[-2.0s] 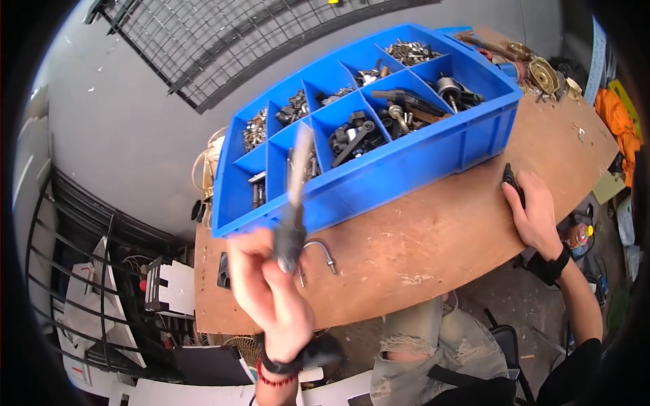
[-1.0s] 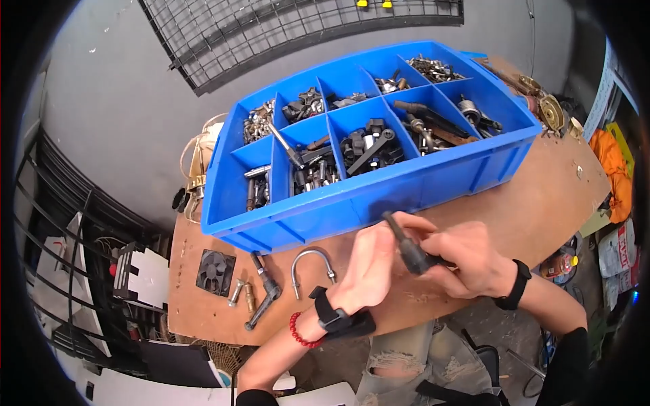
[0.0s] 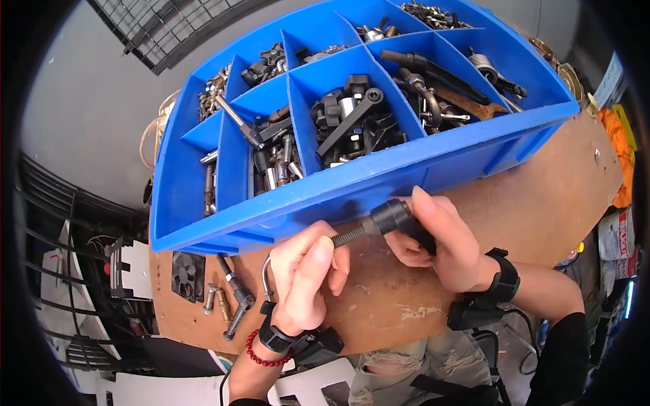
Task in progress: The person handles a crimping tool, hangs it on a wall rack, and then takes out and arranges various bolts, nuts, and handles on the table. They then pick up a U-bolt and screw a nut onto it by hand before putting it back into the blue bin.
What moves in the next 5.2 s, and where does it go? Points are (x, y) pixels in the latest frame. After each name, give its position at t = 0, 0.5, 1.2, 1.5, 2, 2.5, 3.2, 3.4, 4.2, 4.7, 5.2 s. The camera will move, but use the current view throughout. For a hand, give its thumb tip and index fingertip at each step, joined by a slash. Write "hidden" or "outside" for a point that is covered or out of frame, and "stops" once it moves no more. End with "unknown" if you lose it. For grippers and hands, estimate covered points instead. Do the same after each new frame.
black clamping lever with dark threaded stud: (391, 217) (370, 220) (363, 215) (349, 220) (338, 237) (347, 222) (329, 233) (332, 226) (419, 162) (357, 50) (349, 100)
left hand: (321, 237)/(341, 273) (307, 232)/(319, 270) (357, 237)/(346, 218) (343, 234)/(337, 225) (346, 248)/(326, 250) (356, 248)/(346, 223) (358, 260)/(343, 232) (356, 256)/(336, 233) (372, 268)/(362, 249) (318, 262)/(342, 285) (264, 289)/(294, 292)
right hand: (420, 183)/(415, 250) (382, 229)/(378, 264) (381, 226)/(375, 264) (370, 240)/(379, 261) (366, 251)/(372, 280) (376, 233)/(372, 274) (374, 244)/(369, 268) (367, 245)/(361, 268) (413, 227)/(409, 239) (316, 73)/(344, 79) (335, 264)/(341, 253)

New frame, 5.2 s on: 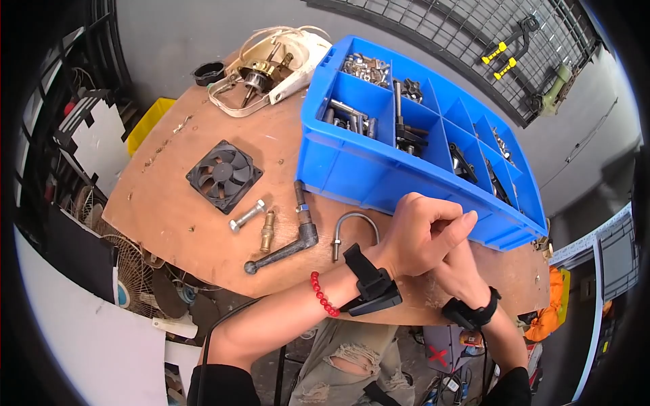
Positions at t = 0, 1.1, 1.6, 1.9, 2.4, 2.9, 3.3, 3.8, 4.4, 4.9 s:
silver U-bolt: (354, 223) (485, 219) (432, 136) stops
right hand: (425, 242)/(427, 237) (510, 233)/(510, 236) (498, 156)/(492, 143) (517, 175)/(514, 169) (509, 194)/(511, 187) (503, 193)/(512, 191) (529, 193)/(531, 197) (517, 203)/(518, 189) (525, 201)/(526, 186) (501, 194)/(506, 190)

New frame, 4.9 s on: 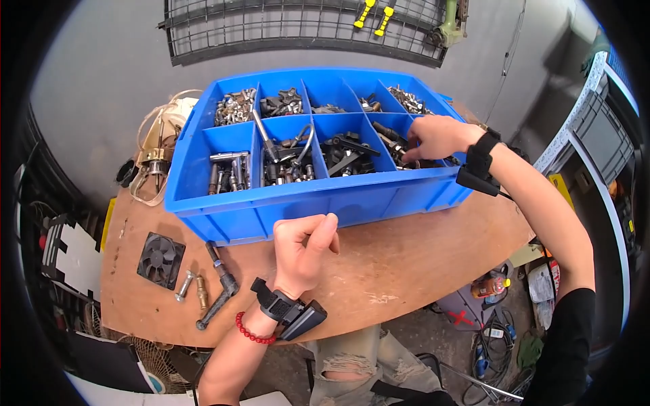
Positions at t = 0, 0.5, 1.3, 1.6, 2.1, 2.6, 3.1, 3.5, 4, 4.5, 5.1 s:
brass hook bolt with nuts: (397, 150) (400, 131) (374, 245) (375, 255) (376, 251) (382, 253) (379, 245) (378, 249) (379, 250) stops
left hand: (332, 216)/(334, 248) (330, 218)/(333, 251) (364, 232)/(355, 247) (374, 242)/(363, 258) (378, 245)/(367, 254) (378, 244)/(360, 265) (375, 237)/(360, 260) stops
right hand: (410, 156)/(418, 147) (408, 126)/(415, 140) (401, 240)/(402, 259) (394, 255)/(393, 242) (395, 248)/(394, 254) (404, 252)/(402, 247) (401, 245)/(398, 244) (396, 249)/(394, 244) (398, 250)/(395, 246) (399, 247)/(397, 249) (400, 250)/(402, 238)

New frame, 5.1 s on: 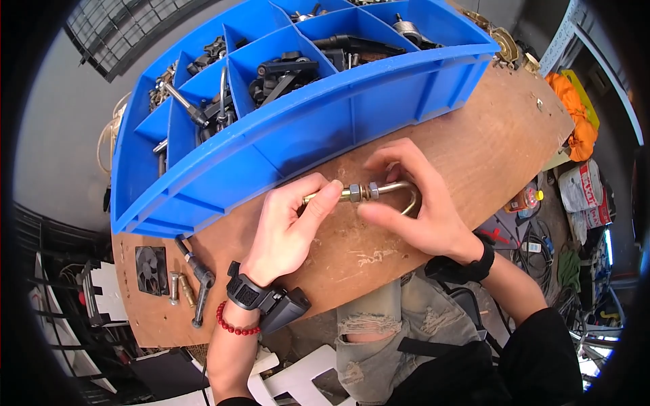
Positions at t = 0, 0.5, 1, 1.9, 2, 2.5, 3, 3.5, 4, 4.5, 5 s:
brass hook bolt with nuts: (363, 192) (362, 191) (362, 192) (361, 189) (362, 190) (361, 191) (361, 189) (366, 187) (373, 197) (374, 201) (369, 196)
left hand: (335, 187)/(328, 216) (332, 185)/(327, 214) (333, 186)/(330, 214) (333, 185)/(332, 211) (334, 186)/(333, 210) (334, 186)/(334, 211) (332, 181)/(333, 212) (338, 186)/(338, 213) (350, 195)/(348, 213) (350, 192)/(340, 222) (341, 187)/(333, 221)
right hand: (370, 196)/(374, 174) (365, 196)/(372, 177) (372, 192)/(380, 179) (372, 194)/(374, 172) (371, 200)/(374, 181) (370, 194)/(377, 184) (366, 197)/(371, 177) (361, 207)/(366, 175) (363, 211)/(363, 188) (362, 209)/(367, 192) (358, 205)/(366, 183)

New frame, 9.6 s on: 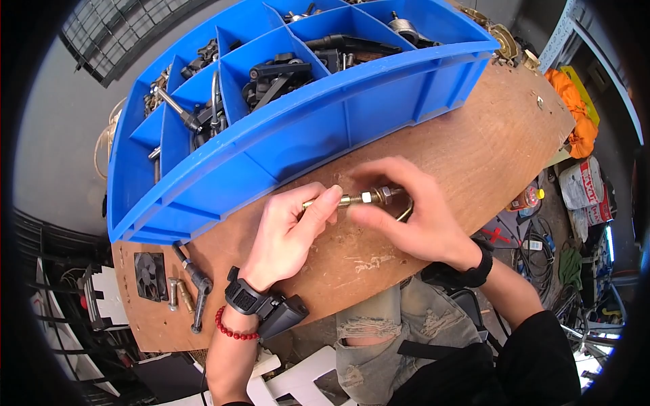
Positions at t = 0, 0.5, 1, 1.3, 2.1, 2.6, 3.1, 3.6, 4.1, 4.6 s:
right hand: (361, 209)/(362, 179) (362, 209)/(366, 187) (361, 206)/(367, 184) (361, 202)/(367, 184) (365, 209)/(365, 186) (363, 202)/(366, 186) (365, 197)/(368, 189) (361, 204)/(367, 179) (362, 205)/(369, 178) (365, 196)/(368, 177)

